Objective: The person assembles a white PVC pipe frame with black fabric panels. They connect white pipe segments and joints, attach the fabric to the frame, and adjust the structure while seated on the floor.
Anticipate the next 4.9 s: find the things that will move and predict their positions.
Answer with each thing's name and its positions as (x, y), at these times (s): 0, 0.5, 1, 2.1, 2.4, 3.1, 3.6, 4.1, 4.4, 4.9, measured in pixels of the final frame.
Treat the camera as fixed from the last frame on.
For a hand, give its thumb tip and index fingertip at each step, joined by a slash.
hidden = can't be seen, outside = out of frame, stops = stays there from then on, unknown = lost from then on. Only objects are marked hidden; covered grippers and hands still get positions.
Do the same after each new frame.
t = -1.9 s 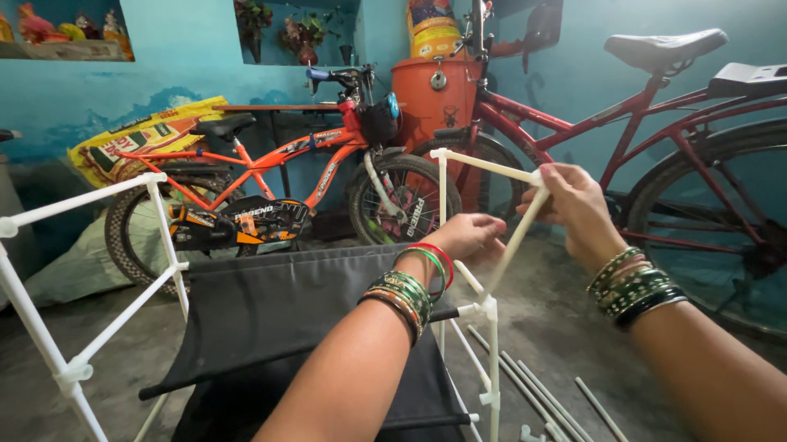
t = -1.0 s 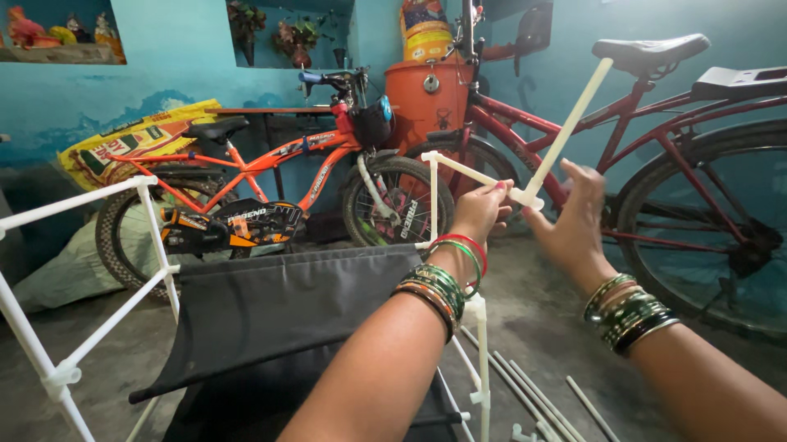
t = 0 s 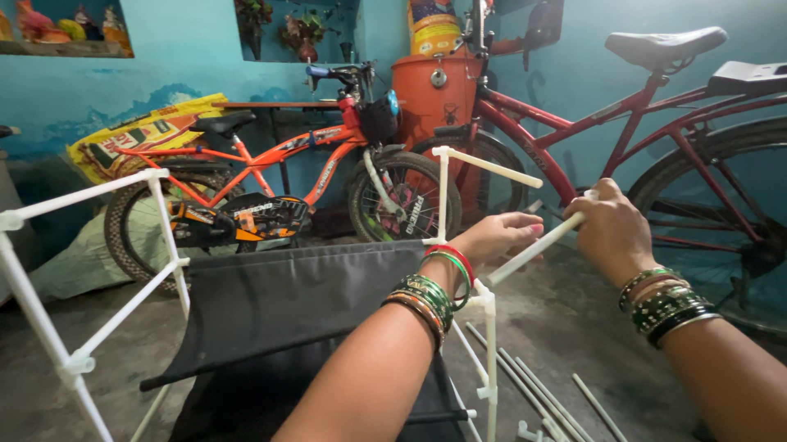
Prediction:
short white PVC pipe: (536, 249) (556, 267) (627, 346) (601, 434) outside hidden hidden hidden hidden hidden
white plastic corner connector: (588, 198) (605, 258) (685, 335) outside outside outside hidden hidden hidden hidden
longer white PVC pipe: (494, 168) (494, 168) (494, 168) (494, 168) (494, 168) (494, 168) (494, 168) (494, 168) (494, 168) (476, 157)
left hand: (538, 228)/(546, 222) (533, 273)/(557, 263) (609, 345)/(612, 360) outside/(588, 425) outside/(582, 439) outside (601, 419)/(596, 399) (568, 274)/(573, 257) (492, 228)/(488, 213) (458, 216)/(453, 205)
right hand: (581, 224)/(567, 216) (611, 246)/(617, 237) (676, 333)/(681, 334) outside/(650, 439) outside/(625, 441) outside/(621, 441) (613, 413)/(610, 400) (568, 293)/(570, 279) (509, 223)/(517, 201) (518, 170)/(515, 173)

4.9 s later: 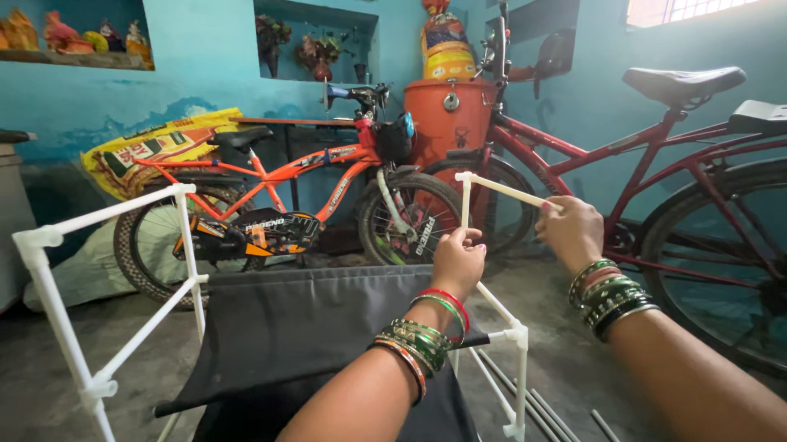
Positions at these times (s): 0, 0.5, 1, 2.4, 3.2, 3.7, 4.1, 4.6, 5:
longer white PVC pipe: (509, 192) (499, 194) (543, 198) (556, 240) (667, 318) outside outside outside outside
short white PVC pipe: (466, 215) (469, 219) (484, 216) (528, 245) (626, 272) (723, 395) (723, 437) outside (659, 431)
white plastic corner connector: (465, 177) (466, 186) (485, 185) (571, 216) (668, 267) (786, 429) outside outside outside
left hand: (482, 246)/(477, 234) (491, 240)/(483, 230) (498, 233)/(482, 210) (490, 293)/(488, 284) (597, 286)/(596, 288) (678, 411)/(668, 406) outside outside (599, 424)/outside
right hand: (544, 203)/(541, 205) (529, 193)/(552, 207) (589, 197)/(592, 214) (539, 229)/(526, 255) (693, 307)/(686, 313) outside/(772, 435) outside outside outside

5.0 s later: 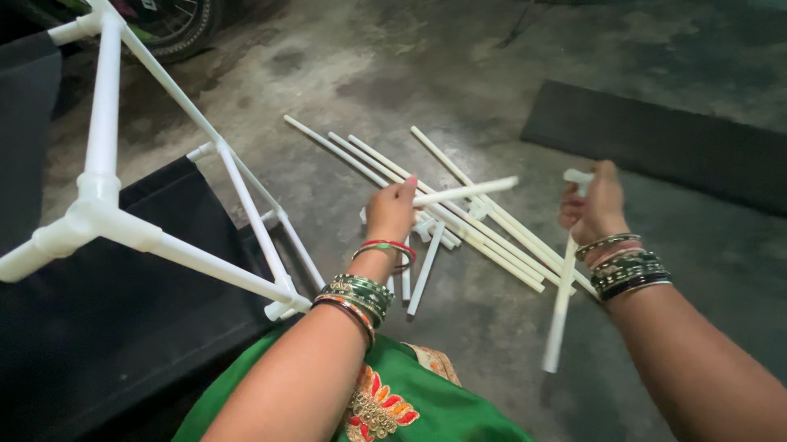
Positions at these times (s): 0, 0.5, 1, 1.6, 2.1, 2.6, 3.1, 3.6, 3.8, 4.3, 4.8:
longer white PVC pipe: (564, 285) (517, 239) (509, 224) (508, 214) (505, 229) (495, 229) (500, 245) (494, 250) (502, 242) (440, 194) (454, 233)
short white PVC pipe: (465, 192) (457, 229) (467, 251) (467, 251) (467, 251) (467, 251) (467, 251) hidden hidden hidden hidden
white plastic corner connector: (578, 179) (602, 205) (582, 216) (578, 199) (583, 212) (561, 226) (570, 226) (572, 231) (580, 230) (554, 238) (467, 239)
left hand: (414, 182)/(416, 204) (427, 232)/(428, 233) (458, 227)/(458, 222) (445, 225)/(441, 230) (446, 233)/(446, 250) (441, 228)/(439, 228) (449, 242)/(441, 254) (441, 251)/(445, 260) (456, 264)/(440, 249) (423, 237)/(417, 236) (445, 274)/(438, 270)
right hand: (597, 166)/(572, 178) (623, 213)/(603, 202) (614, 229)/(585, 223) (611, 177)/(571, 193) (594, 200)/(594, 196) (564, 208)/(555, 218) (578, 214)/(567, 212) (590, 219)/(587, 216) (597, 222)/(595, 219) (540, 241)/(549, 229) (458, 245)/(459, 232)

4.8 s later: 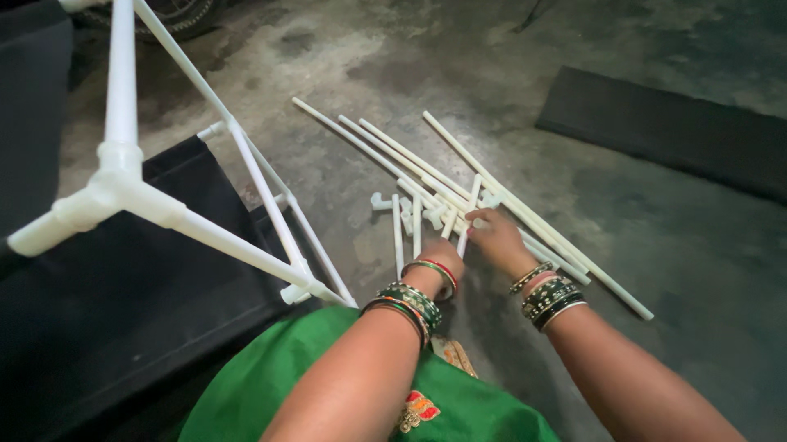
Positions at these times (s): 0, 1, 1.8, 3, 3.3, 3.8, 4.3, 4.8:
white plastic corner connector: (480, 225) (486, 242) (486, 242) hidden hidden hidden hidden hidden
left hand: (456, 260)/(448, 256) (507, 305)/(520, 292) (472, 260)/(479, 248) (471, 111)/(460, 73) (360, 58)/outside outside outside unknown
right hand: (469, 231)/(471, 218) (624, 419)/(621, 380) (514, 226)/(523, 223) (433, 131)/(435, 106) (375, 79)/(352, 71) (119, 119)/(128, 98) outside unknown

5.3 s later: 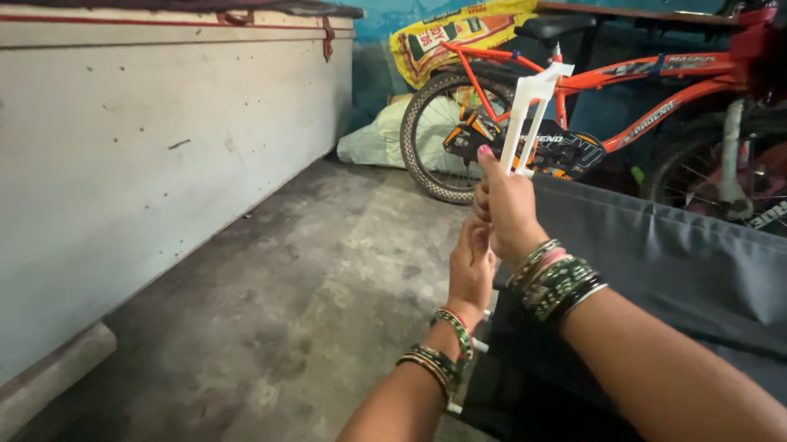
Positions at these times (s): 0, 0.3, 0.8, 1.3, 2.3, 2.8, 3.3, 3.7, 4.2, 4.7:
short white PVC pipe: (507, 157) (492, 161) (500, 164) (499, 180) (509, 177) stops
white pipe rack with black fabric shelves: (652, 289) (639, 277) (635, 280) (635, 287) (643, 292) stops
left hand: (481, 225)/(498, 230) (473, 236)/(485, 219) (476, 231)/(493, 228) (474, 232)/(491, 225) (475, 235)/(485, 223) (472, 232)/(487, 226) (473, 232)/(487, 225) (478, 231)/(500, 231) (482, 235)/(491, 234) (482, 246)/(486, 230)
right hand: (486, 152)/(496, 187) (483, 153)/(488, 184) (493, 143)/(504, 188) (482, 151)/(500, 189) (489, 157)/(488, 184) (488, 146)/(480, 167) (486, 155)/(483, 179) (490, 153)/(504, 195) (494, 148)/(510, 193) (493, 149)/(488, 183)

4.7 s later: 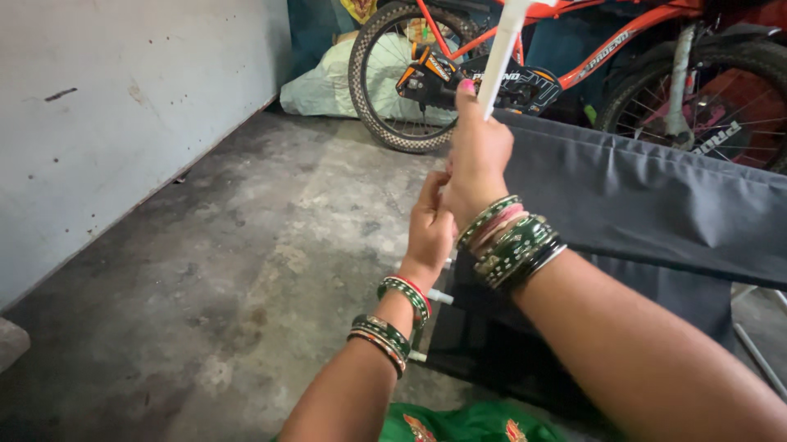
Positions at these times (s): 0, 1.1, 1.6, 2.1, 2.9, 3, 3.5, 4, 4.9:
short white PVC pipe: (487, 98) (492, 97) (493, 93) (496, 89) (491, 90) (492, 90) (487, 98) (478, 110) (473, 107)
white pipe rack with black fabric shelves: (621, 239) (619, 253) (620, 245) (617, 243) (621, 245) (621, 245) (617, 248) (603, 244) (598, 236)
left hand: (454, 199)/(459, 181) (453, 177)/(472, 178) (457, 174)/(470, 181) (456, 176)/(468, 184) (453, 176)/(468, 185) (452, 176)/(469, 181) (451, 175)/(464, 183) (446, 182)/(457, 178) (443, 178)/(456, 170)
right hand: (466, 83)/(461, 124) (474, 69)/(483, 118) (462, 79)/(476, 114) (485, 68)/(475, 108) (470, 71)/(485, 123) (471, 74)/(478, 122) (460, 82)/(477, 127) (476, 81)/(469, 115) (459, 85)/(459, 107)

